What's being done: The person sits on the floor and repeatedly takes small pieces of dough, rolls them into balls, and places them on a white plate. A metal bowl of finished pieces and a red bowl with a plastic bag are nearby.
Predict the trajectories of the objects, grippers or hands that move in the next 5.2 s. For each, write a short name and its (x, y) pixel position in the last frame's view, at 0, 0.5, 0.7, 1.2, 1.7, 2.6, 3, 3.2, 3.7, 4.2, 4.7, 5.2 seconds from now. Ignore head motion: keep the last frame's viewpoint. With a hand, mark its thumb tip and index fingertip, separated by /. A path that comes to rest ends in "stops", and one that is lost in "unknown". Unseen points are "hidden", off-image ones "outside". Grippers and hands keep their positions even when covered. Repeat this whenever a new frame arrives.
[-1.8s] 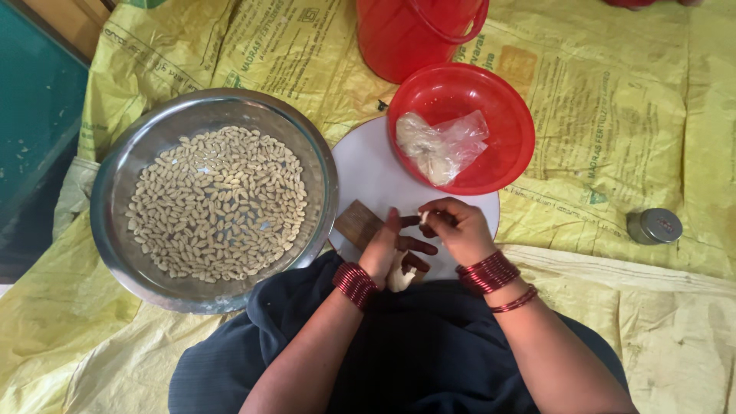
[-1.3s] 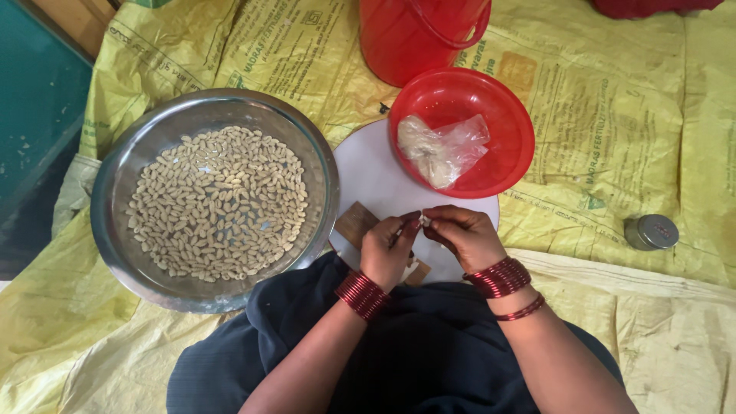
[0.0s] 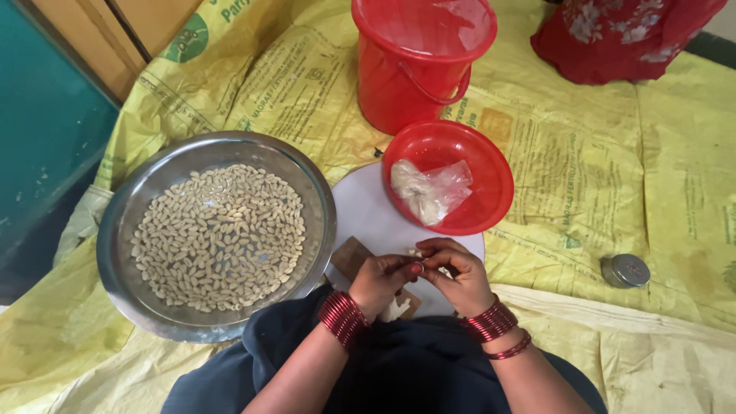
large lump of dough: (396, 308) (392, 302) (393, 300) (394, 297) (386, 296) (382, 303) (380, 306) (379, 306) (376, 298) (375, 293) (377, 302) (384, 292)
left hand: (416, 268)/(420, 268) (410, 264)/(409, 273) (410, 260)/(410, 269) (403, 256)/(407, 263) (399, 258)/(402, 261) (384, 266)/(381, 275) (386, 275)/(385, 274) (386, 279)/(389, 273) (383, 261)/(385, 263) (364, 242)/(379, 256) (366, 245)/(373, 245) (394, 265)/(388, 278)
right hand: (420, 271)/(425, 265) (419, 271)/(421, 250) (418, 267)/(424, 251) (412, 268)/(415, 235) (408, 263)/(410, 229) (403, 268)/(401, 254) (415, 266)/(410, 261) (416, 266)/(411, 261) (404, 261)/(400, 252) (394, 260)/(390, 258) (377, 292)/(372, 281) (395, 267)/(391, 262)

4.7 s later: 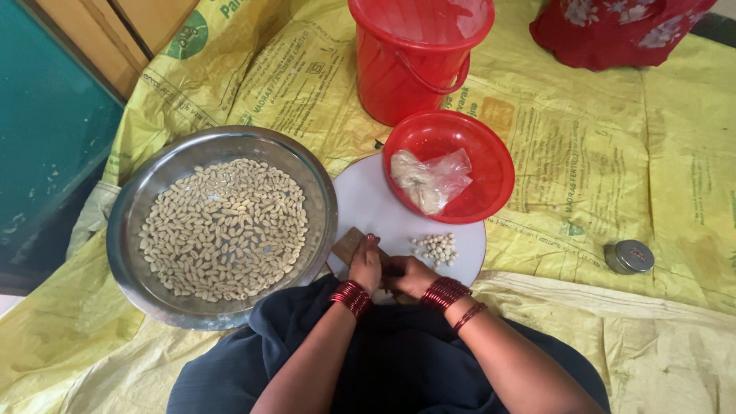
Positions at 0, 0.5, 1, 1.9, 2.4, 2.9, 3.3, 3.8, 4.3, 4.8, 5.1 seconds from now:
large lump of dough: (383, 294) (390, 285) (393, 303) (388, 284) (386, 274) (382, 275) (387, 275) (384, 282) (382, 285) (383, 284) hidden
small dough piece: hidden (392, 253) (415, 240) (394, 249) (398, 245) (404, 249) (402, 250) hidden hidden hidden hidden
left hand: (371, 239)/(377, 239) (398, 258)/(393, 271) (409, 293)/(413, 285) (385, 260)/(391, 245) (392, 244)/(398, 247) (394, 249)/(400, 254) (393, 251)/(396, 251) (387, 254)/(385, 259) (395, 266)/(394, 264) (395, 265)/(397, 261) (406, 266)/(400, 261)
right hand: (382, 284)/(377, 274) (400, 259)/(395, 255) (411, 242)/(416, 240) (404, 248)/(398, 242) (402, 249)/(403, 244) (402, 257)/(397, 244) (404, 255)/(402, 247) (464, 229)/(459, 233) (454, 243)/(453, 242) (454, 236)/(450, 234) (403, 251)/(403, 261)

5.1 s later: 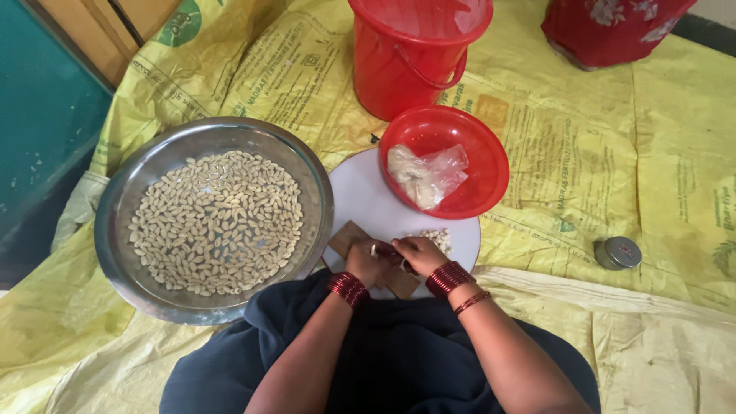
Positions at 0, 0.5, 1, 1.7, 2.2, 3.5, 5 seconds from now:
left hand: (398, 257)/(393, 253) (406, 274)/(378, 229) (408, 286)/(376, 234) (394, 257)/(399, 254) (408, 236)/(413, 222) (417, 248)/(420, 254) (374, 239)/(405, 251)
right hand: (395, 243)/(395, 253) (392, 250)/(389, 251) (391, 266)/(386, 260) (403, 252)/(401, 237) (425, 230)/(423, 224) (423, 244)/(426, 215) (422, 224)/(417, 222)

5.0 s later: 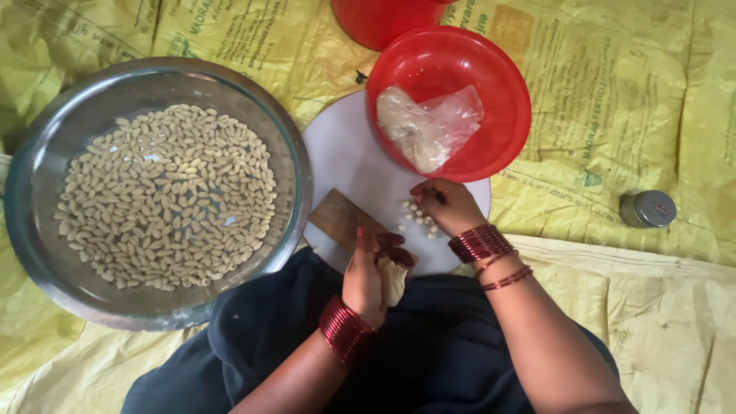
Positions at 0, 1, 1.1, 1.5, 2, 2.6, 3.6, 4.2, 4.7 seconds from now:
large lump of dough: (392, 281) (382, 270) (381, 270) (379, 268) (389, 280) hidden hidden hidden (394, 268)
small dough piece: hidden hidden hidden hidden hidden (408, 211) (412, 222) stops
left hand: (359, 230)/(399, 241) (362, 226)/(379, 190) (360, 224)/(379, 191) (348, 223)/(382, 192) (379, 238)/(388, 190) (396, 233)/(395, 216) (400, 227)/(404, 215) (403, 238)/(404, 221) (401, 233)/(409, 233)
right hand: (420, 199)/(413, 195) (423, 235)/(412, 218) (424, 231)/(413, 219) (423, 227)/(411, 216) (397, 254)/(391, 241) (438, 213)/(422, 202) (427, 231)/(423, 217) (432, 230)/(430, 219) (417, 235)/(418, 224)

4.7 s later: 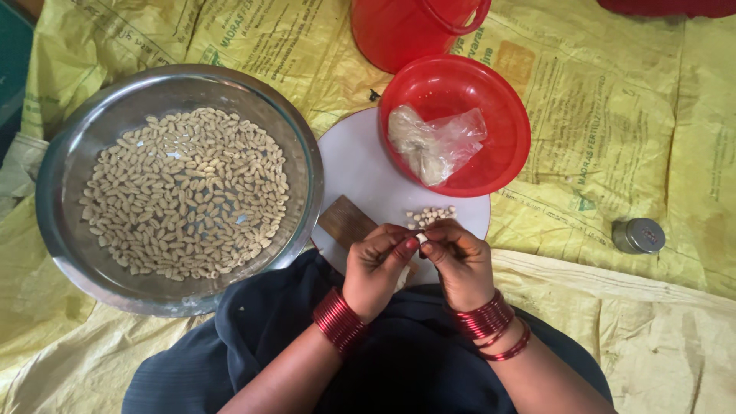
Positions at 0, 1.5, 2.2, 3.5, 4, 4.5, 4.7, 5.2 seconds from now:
large lump of dough: (403, 277) (383, 265) (382, 256) (381, 263) (371, 266) hidden hidden hidden
small dough piece: hidden hidden hidden (426, 212) (421, 220) (416, 228) stops
left hand: (412, 244)/(419, 245) (368, 214)/(390, 233) (360, 215)/(375, 215) (355, 207)/(402, 224) (339, 202)/(397, 216) (407, 237)/(412, 225) (406, 243)/(417, 221) (404, 244)/(413, 225)
right hand: (425, 248)/(428, 238) (418, 230)/(416, 223) (392, 270)/(389, 252) (421, 223)/(420, 211) (393, 267)/(389, 249) (426, 229)/(410, 229) (422, 228)/(412, 228) (421, 231)/(417, 219)

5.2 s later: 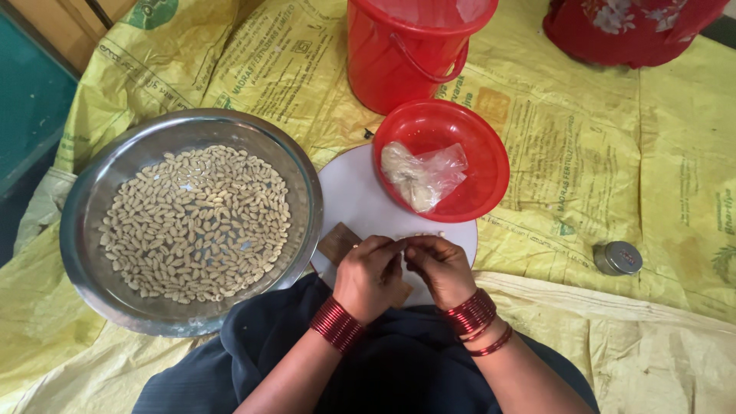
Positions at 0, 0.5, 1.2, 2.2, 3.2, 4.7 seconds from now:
large lump of dough: hidden (388, 283) (379, 293) (378, 287) (378, 287) (396, 311)
small dough piece: (407, 250) (407, 251) (404, 260) (465, 218) hidden hidden
left hand: (396, 260)/(403, 243) (402, 256)/(404, 247) (400, 264)/(404, 270) (380, 241)/(391, 261) (359, 226)/(397, 242) (413, 260)/(420, 265)
right hand: (413, 251)/(408, 241) (413, 260)/(412, 250) (413, 273)/(412, 237) (467, 212)/(462, 205) (402, 262)/(393, 252) (459, 208)/(460, 195)

